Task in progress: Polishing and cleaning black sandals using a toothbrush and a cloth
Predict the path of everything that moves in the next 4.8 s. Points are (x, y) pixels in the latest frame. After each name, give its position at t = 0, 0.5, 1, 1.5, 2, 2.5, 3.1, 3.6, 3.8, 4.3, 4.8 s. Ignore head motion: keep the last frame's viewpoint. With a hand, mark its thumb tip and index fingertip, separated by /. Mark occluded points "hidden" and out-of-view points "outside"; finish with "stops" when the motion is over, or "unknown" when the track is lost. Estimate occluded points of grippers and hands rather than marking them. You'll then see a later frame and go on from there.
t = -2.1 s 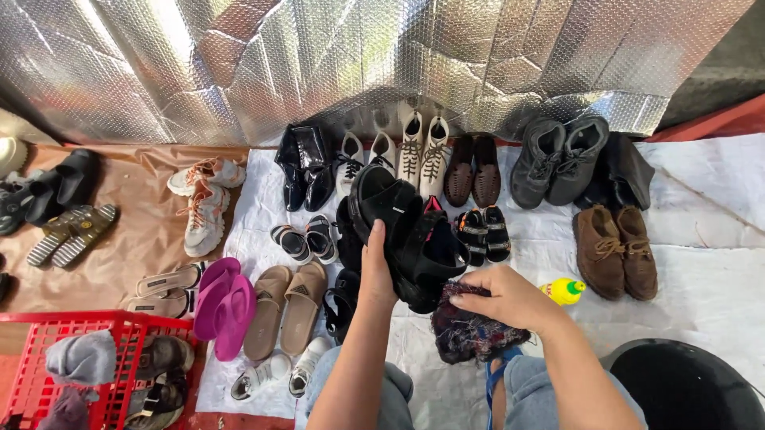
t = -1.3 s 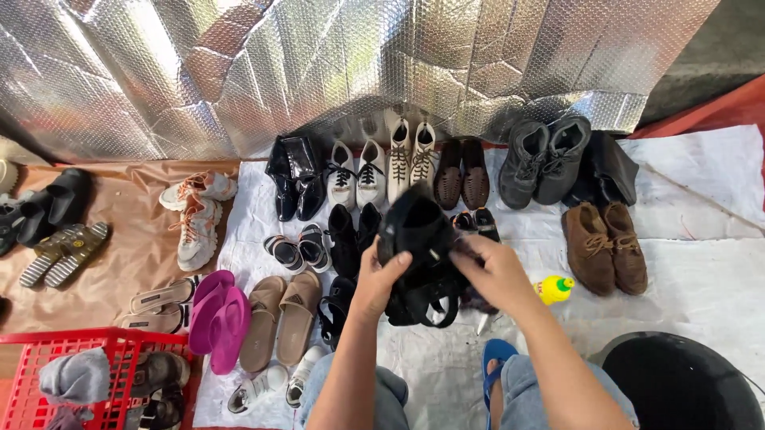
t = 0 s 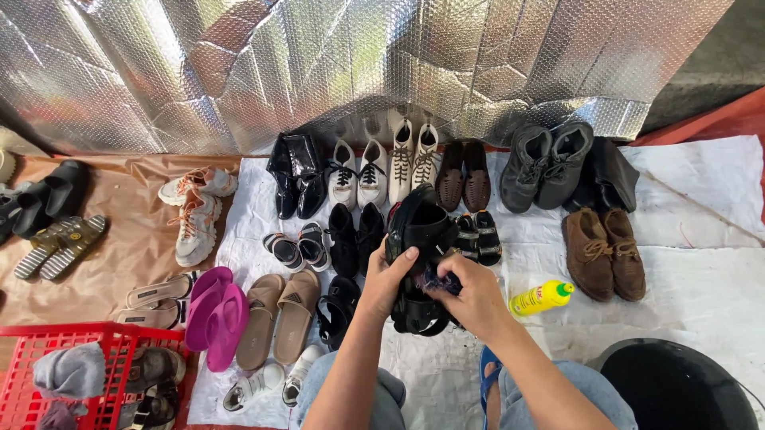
black strappy sandal: (421, 260) (423, 262) (427, 284) (420, 295) (423, 265) (440, 279) (428, 273) (407, 264) (402, 255) (390, 245) (376, 242)
dark patterned cloth: (440, 282) (468, 309) (481, 239) (475, 287) (505, 252) (491, 229) (483, 246) (476, 255) (450, 287) (461, 274) (436, 271)
left hand: (417, 251)/(418, 235) (420, 244)/(424, 241) (435, 268)/(436, 268) (442, 294)/(437, 251) (401, 244)/(402, 247) (414, 237)/(434, 242) (411, 242)/(425, 246) (369, 220)/(402, 218) (355, 218)/(394, 212) (341, 220)/(383, 205) (330, 239)/(356, 214)
right hand: (424, 290)/(440, 276) (464, 314)/(444, 303) (468, 261)/(479, 226) (452, 298)/(458, 267) (545, 213)/(520, 205) (477, 238)/(488, 221) (466, 254)/(487, 241) (480, 233)/(494, 220) (438, 254)/(436, 238) (459, 253)/(459, 239) (421, 287)/(424, 273)

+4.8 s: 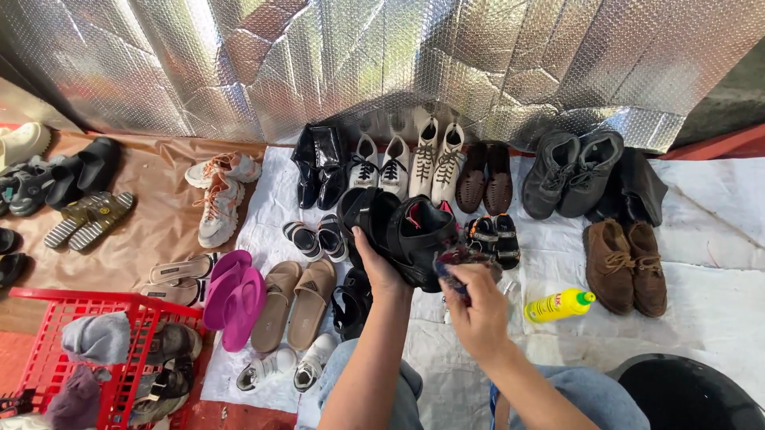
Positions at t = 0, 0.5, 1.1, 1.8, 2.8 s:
black strappy sandal: (399, 236) (396, 234) (358, 230) (369, 243) (366, 256)
dark patterned cloth: (460, 269) (448, 282) (446, 323) (694, 324) (625, 356)
left hand: (355, 230)/(380, 208) (365, 227)/(365, 215) (319, 207)/(344, 200) (337, 232)/(361, 202) (342, 235)/(353, 215)
right hand: (444, 284)/(448, 270) (419, 301)/(415, 284) (450, 301)/(443, 290) (750, 320)/(751, 307) (640, 350)/(645, 334)

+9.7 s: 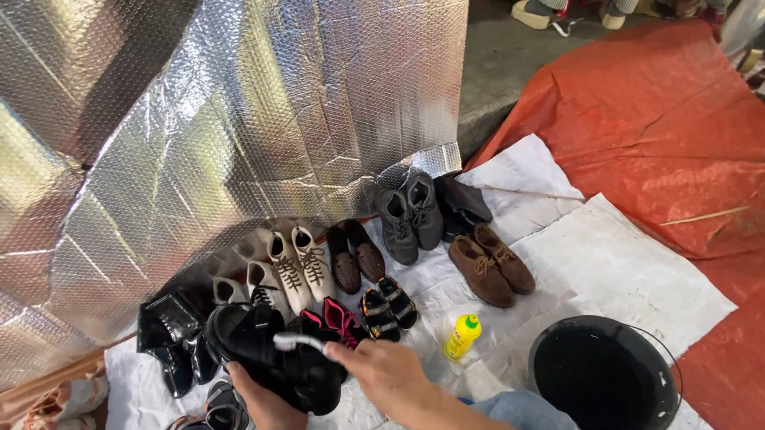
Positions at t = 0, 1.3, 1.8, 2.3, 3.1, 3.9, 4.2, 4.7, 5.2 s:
black strappy sandal: (273, 356) (262, 368) (268, 369) (294, 361) (310, 346) (341, 352) (343, 353) (349, 371) (328, 373)
white toothbrush: (311, 343) (297, 366) (299, 358) (319, 328) (328, 319) (359, 287) (354, 286) (363, 304) (353, 293)
left hand: (233, 366)/(256, 345) (216, 377)/(246, 339) (222, 380)/(253, 340) (255, 360)/(288, 332) (283, 347)/(293, 325) (314, 340)/(340, 333) (311, 338)/(341, 330) (299, 351)/(334, 333) (266, 365)/(337, 325)
right hand: (356, 366)/(329, 349) (340, 386)/(317, 367) (344, 378)/(320, 362) (357, 360)/(335, 334) (367, 361)/(348, 334) (401, 315)/(378, 300) (395, 315)/(374, 299) (409, 319)/(384, 304) (394, 325)/(375, 304)

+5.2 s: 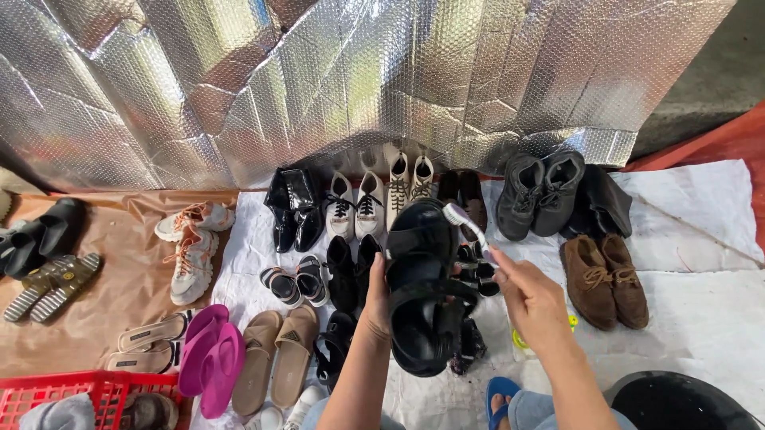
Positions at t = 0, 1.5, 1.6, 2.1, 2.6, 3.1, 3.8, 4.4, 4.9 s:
black strappy sandal: (424, 287) (413, 264) (431, 274) (413, 264) (393, 258) (391, 263) (386, 261) (390, 265) (381, 258)
white toothbrush: (476, 231) (456, 275) (473, 278) (459, 259) (470, 254) (443, 264) (431, 263) (447, 249) (447, 276)
left hand: (379, 253)/(447, 252) (391, 257)/(396, 250) (417, 264)/(423, 261) (394, 252)/(403, 241) (357, 244)/(376, 225) (356, 245)/(385, 232) (365, 239)/(393, 226) (361, 242)/(388, 227) (348, 247)/(370, 231)
right hand: (501, 278)/(495, 250) (494, 310)/(481, 289) (490, 301)/(481, 282) (486, 291)/(483, 275) (498, 300)/(489, 285) (469, 302)/(456, 273) (459, 304)/(447, 281) (473, 297)/(463, 268) (486, 314)/(473, 289)

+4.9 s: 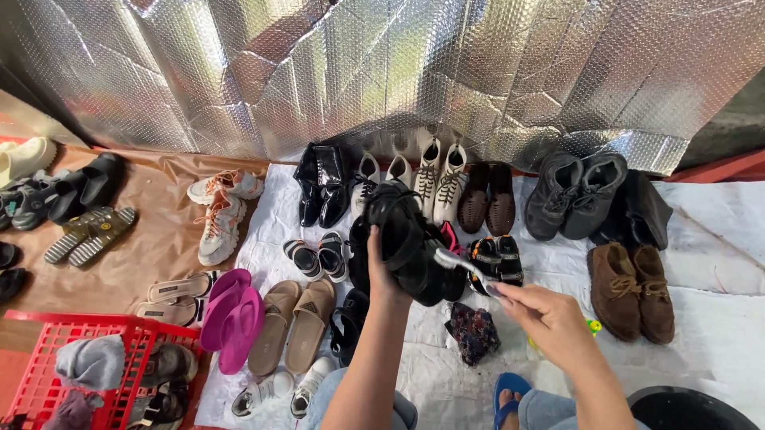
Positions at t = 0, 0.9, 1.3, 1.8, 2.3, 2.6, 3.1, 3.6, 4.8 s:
black strappy sandal: (406, 242) (403, 226) (406, 229) (465, 245) (415, 227) (422, 234) (398, 232) (385, 231) (386, 232)
white toothbrush: (471, 268) (470, 262) (466, 260) (503, 260) (476, 262) (476, 267) (450, 280) (485, 259) (464, 258)
left hand: (375, 228)/(397, 215) (389, 227)/(365, 207) (387, 226)/(381, 210) (461, 254)/(448, 231) (396, 228)/(391, 208) (405, 232)/(404, 214) (375, 225)/(381, 214) (361, 222)/(392, 210) (348, 232)/(383, 212)
right hand: (508, 309)/(497, 283) (501, 300)/(499, 281) (499, 301)/(489, 275) (506, 278)/(517, 284) (505, 297)/(512, 306) (497, 302)/(498, 309) (488, 323)/(479, 323) (518, 302)/(515, 305) (488, 300)/(483, 281)

